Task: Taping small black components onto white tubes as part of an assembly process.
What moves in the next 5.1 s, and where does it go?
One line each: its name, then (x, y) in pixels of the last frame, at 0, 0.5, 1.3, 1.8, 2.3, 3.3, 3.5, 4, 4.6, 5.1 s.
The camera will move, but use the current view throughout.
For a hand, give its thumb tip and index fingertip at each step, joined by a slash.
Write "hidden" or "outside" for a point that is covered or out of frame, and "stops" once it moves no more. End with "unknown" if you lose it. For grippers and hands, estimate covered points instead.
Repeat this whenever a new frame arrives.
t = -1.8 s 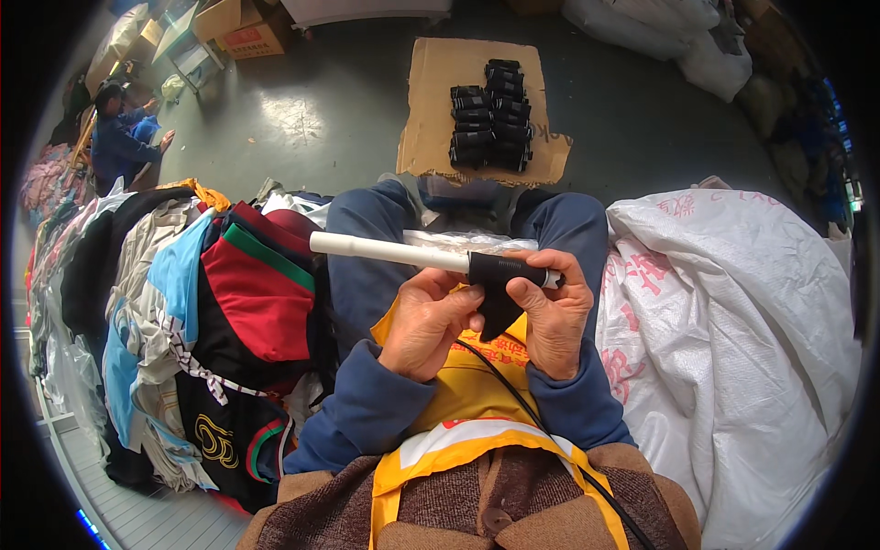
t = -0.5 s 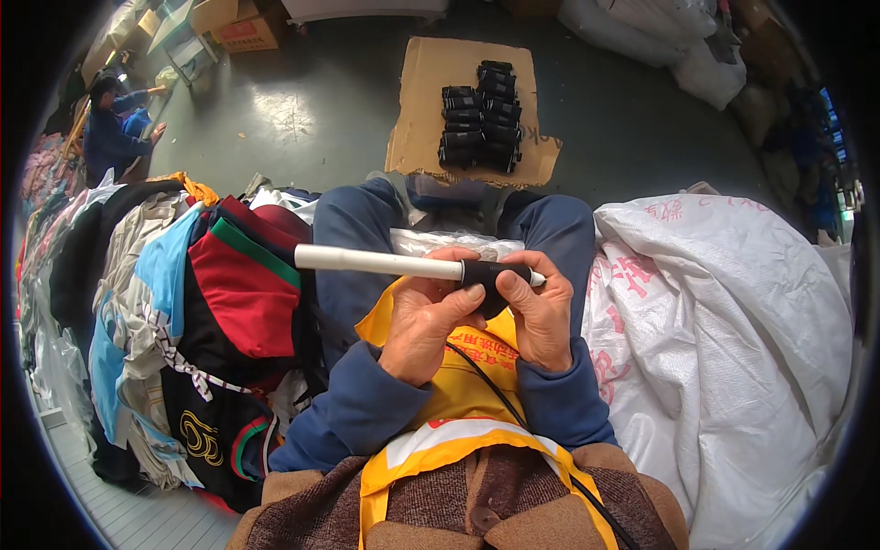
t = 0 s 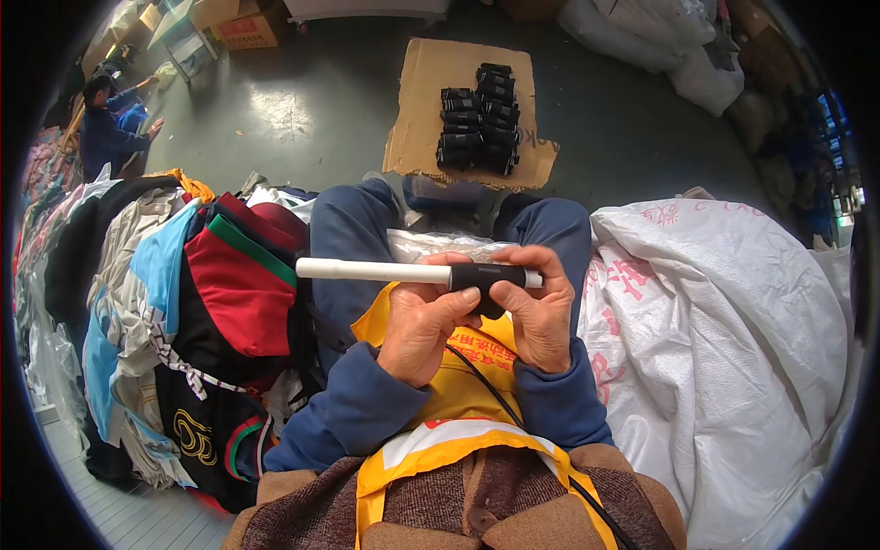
white plastic tube: (418, 274) (419, 265) (414, 275) (414, 284) (419, 280) (414, 290) (414, 299) (463, 314) (466, 306) (441, 264)
black fabric strap: (487, 282) (491, 283) (481, 285) (482, 291) (480, 291) (478, 285) (479, 280) (504, 266) (590, 256) (449, 303)
left hand: (473, 290)/(465, 259) (477, 295)/(472, 264) (471, 288)/(457, 254) (469, 295)/(459, 261) (469, 288)/(460, 263) (463, 290)/(452, 265) (466, 294)/(455, 270) (436, 289)/(445, 281) (465, 329)/(458, 321) (458, 306)/(452, 295)
right hand: (499, 284)/(512, 260) (488, 290)/(495, 269) (492, 281)/(489, 259) (499, 274)/(492, 259) (494, 278)/(489, 266) (495, 271)/(480, 263) (510, 265)/(475, 261) (515, 265)/(493, 254) (583, 250)/(579, 244) (449, 321)/(451, 301)

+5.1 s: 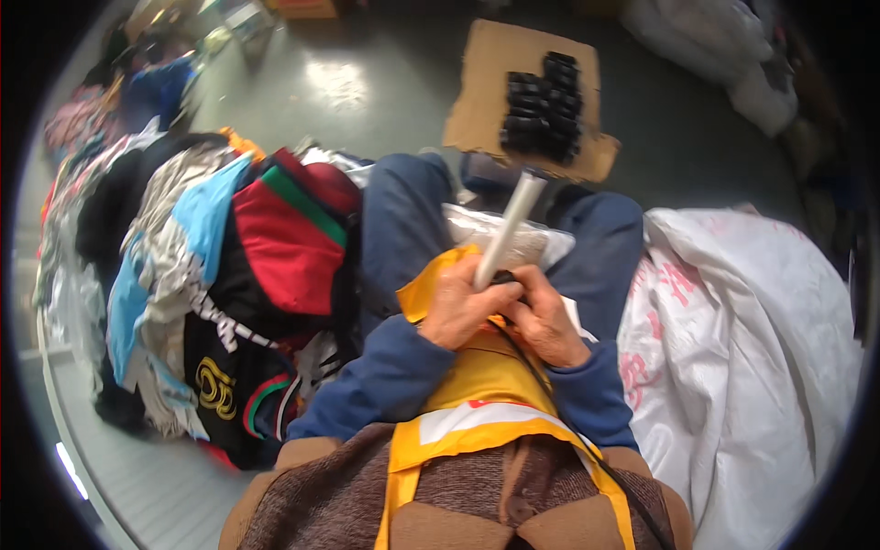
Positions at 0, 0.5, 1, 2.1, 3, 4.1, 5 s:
white plastic tube: (502, 242) (434, 246) (455, 254) (433, 205) (428, 210) (435, 215) (433, 218)
black fabric strap: (505, 282) (481, 271) (492, 274) (581, 124) hidden hidden hidden
left hand: (513, 286)/(508, 275) (467, 259)/(461, 253) (483, 270)/(479, 262) (424, 192)/(422, 193) (415, 192)/(414, 191) (424, 197)/(423, 196) (423, 201)/(422, 199)
right hand: (502, 300)/(506, 280) (534, 271)/(531, 263) (506, 269)/(508, 262) (588, 120)/(594, 114) (526, 108)/(546, 84) (504, 93)/(520, 72) (539, 75)/(559, 63)

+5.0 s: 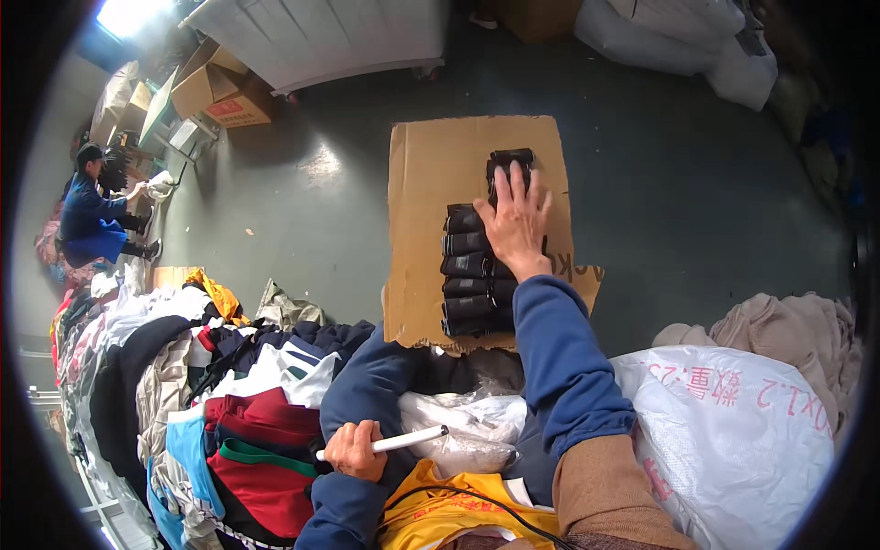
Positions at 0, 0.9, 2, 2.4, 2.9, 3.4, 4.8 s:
white plastic tube: (384, 444) (389, 431) (301, 506) outside (454, 541) (419, 515) outside
black fabric strap: hidden hidden hidden (396, 528) (489, 522) (468, 537) outside
left hand: (372, 425)/(368, 429) (376, 418)/(372, 419) (319, 515)/(315, 513) outside (457, 544)/(454, 539) (444, 534)/(438, 522) outside
right hand: (478, 202)/(503, 170) (521, 203)/(530, 186) (455, 512)/(444, 496) (458, 512)/(451, 517) (534, 486)/(517, 476) (479, 511)/(482, 501) (517, 528)/(499, 515)

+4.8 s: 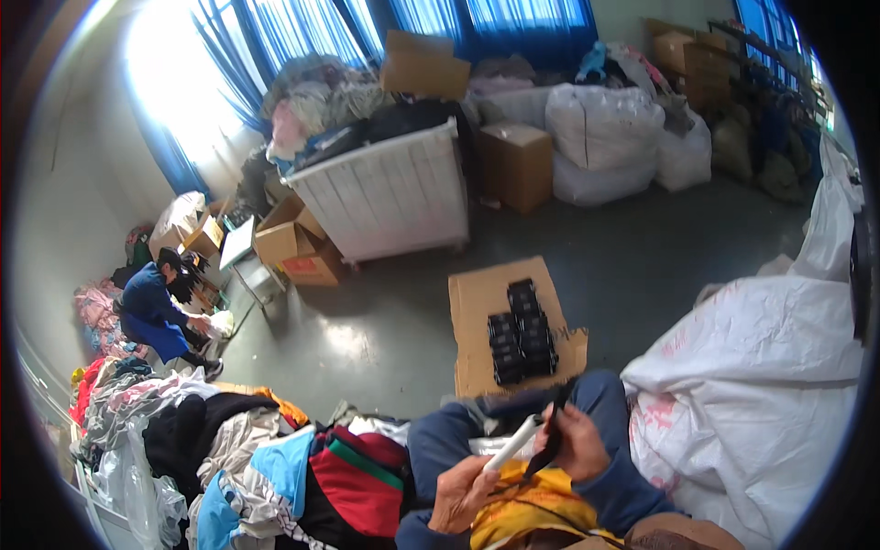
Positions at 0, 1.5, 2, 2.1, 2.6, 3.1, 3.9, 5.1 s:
white plastic tube: (500, 459) (509, 481) (507, 480) (508, 481) (507, 482) (515, 479) stops
black fabric strap: (546, 447) (512, 486) (512, 484) (505, 477) (514, 484) (524, 479) (523, 475) (529, 474)
left hand: (492, 469)/(498, 459) (508, 487)/(502, 478) (502, 485)/(495, 481) (504, 487)/(497, 481) (502, 489)/(499, 481) (509, 491)/(507, 487) (502, 475)/(503, 474) (510, 489)/(515, 471)
right hand: (554, 407)/(541, 403) (515, 476)/(514, 460) (515, 477)/(508, 460) (507, 491)/(500, 478) (519, 474)/(511, 461) (542, 451)/(527, 442) (527, 465)/(527, 461) (538, 461)/(531, 455)

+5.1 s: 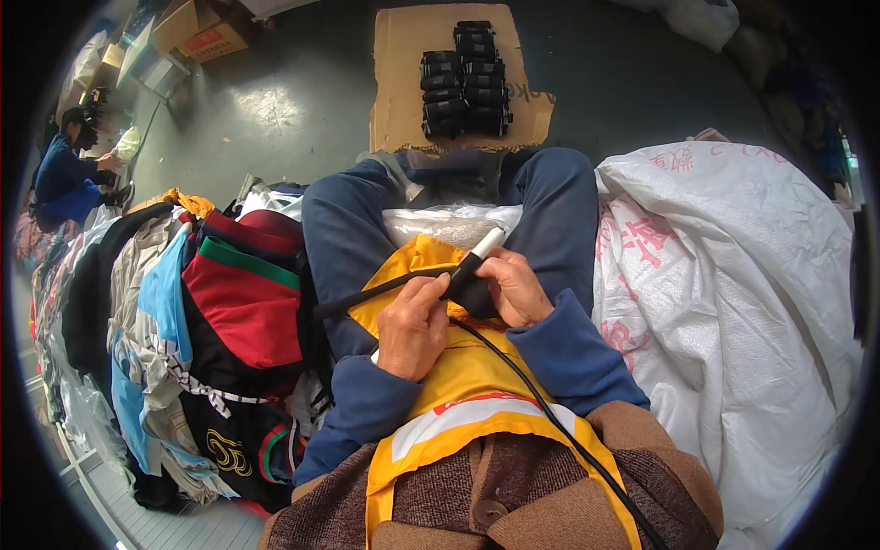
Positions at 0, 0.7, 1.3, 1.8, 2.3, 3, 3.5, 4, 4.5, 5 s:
white plastic tube: (448, 289) (436, 286) (435, 284) (439, 277) (447, 276) (426, 274) (434, 266) (460, 276) (457, 273) (461, 264)
black fabric strap: (466, 283) (470, 279) (457, 284) (459, 278) (467, 281) (449, 279) (454, 271) (476, 286) stops
left hand: (439, 304)/(447, 279) (402, 294)/(404, 263) (444, 288)/(446, 271) (445, 289)/(442, 271) (457, 288)/(453, 263) (441, 275)/(439, 269) (451, 269)/(443, 245) (475, 280)/(461, 257) (467, 270)/(471, 264) (474, 259)/(469, 252)
right hand: (479, 266)/(470, 255) (482, 253)/(479, 245) (463, 281)/(458, 252) (461, 263)/(453, 259) (483, 249)/(467, 250) (458, 284)/(459, 271) (466, 256)/(463, 242) (483, 254)/(482, 250) (472, 264)/(470, 250) (468, 243)/(469, 235)

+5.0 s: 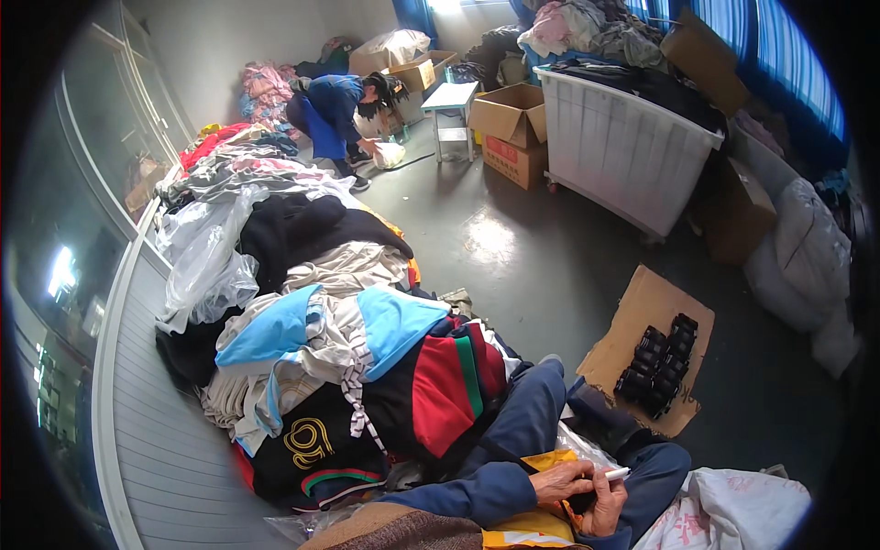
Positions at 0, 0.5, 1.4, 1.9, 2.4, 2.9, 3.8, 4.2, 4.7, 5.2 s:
white plastic tube: (584, 481) (578, 486) (571, 484) (564, 484) (555, 479) (550, 475) (573, 474) (578, 470) (586, 469) (584, 473)
black fabric strap: (582, 495) (575, 496) (568, 492) (560, 494) (555, 490) (552, 488) (570, 485) (575, 477) stops
left hand: (595, 483)/(592, 477) (580, 489)/(579, 481) (569, 490)/(591, 460) (566, 491)/(587, 458) (557, 485)/(578, 448) (548, 479)/(576, 442) (577, 480)/(597, 445) (564, 478)/(581, 452) (571, 482)/(586, 461) (577, 484)/(590, 469)
right hand: (600, 472)/(602, 468) (590, 480)/(594, 476) (584, 482)/(590, 476) (579, 487)/(584, 471) (572, 482)/(574, 463) (606, 470)/(612, 460) (584, 471)/(586, 463) (589, 465)/(594, 461) (599, 462)/(599, 454) (589, 467)/(589, 463)

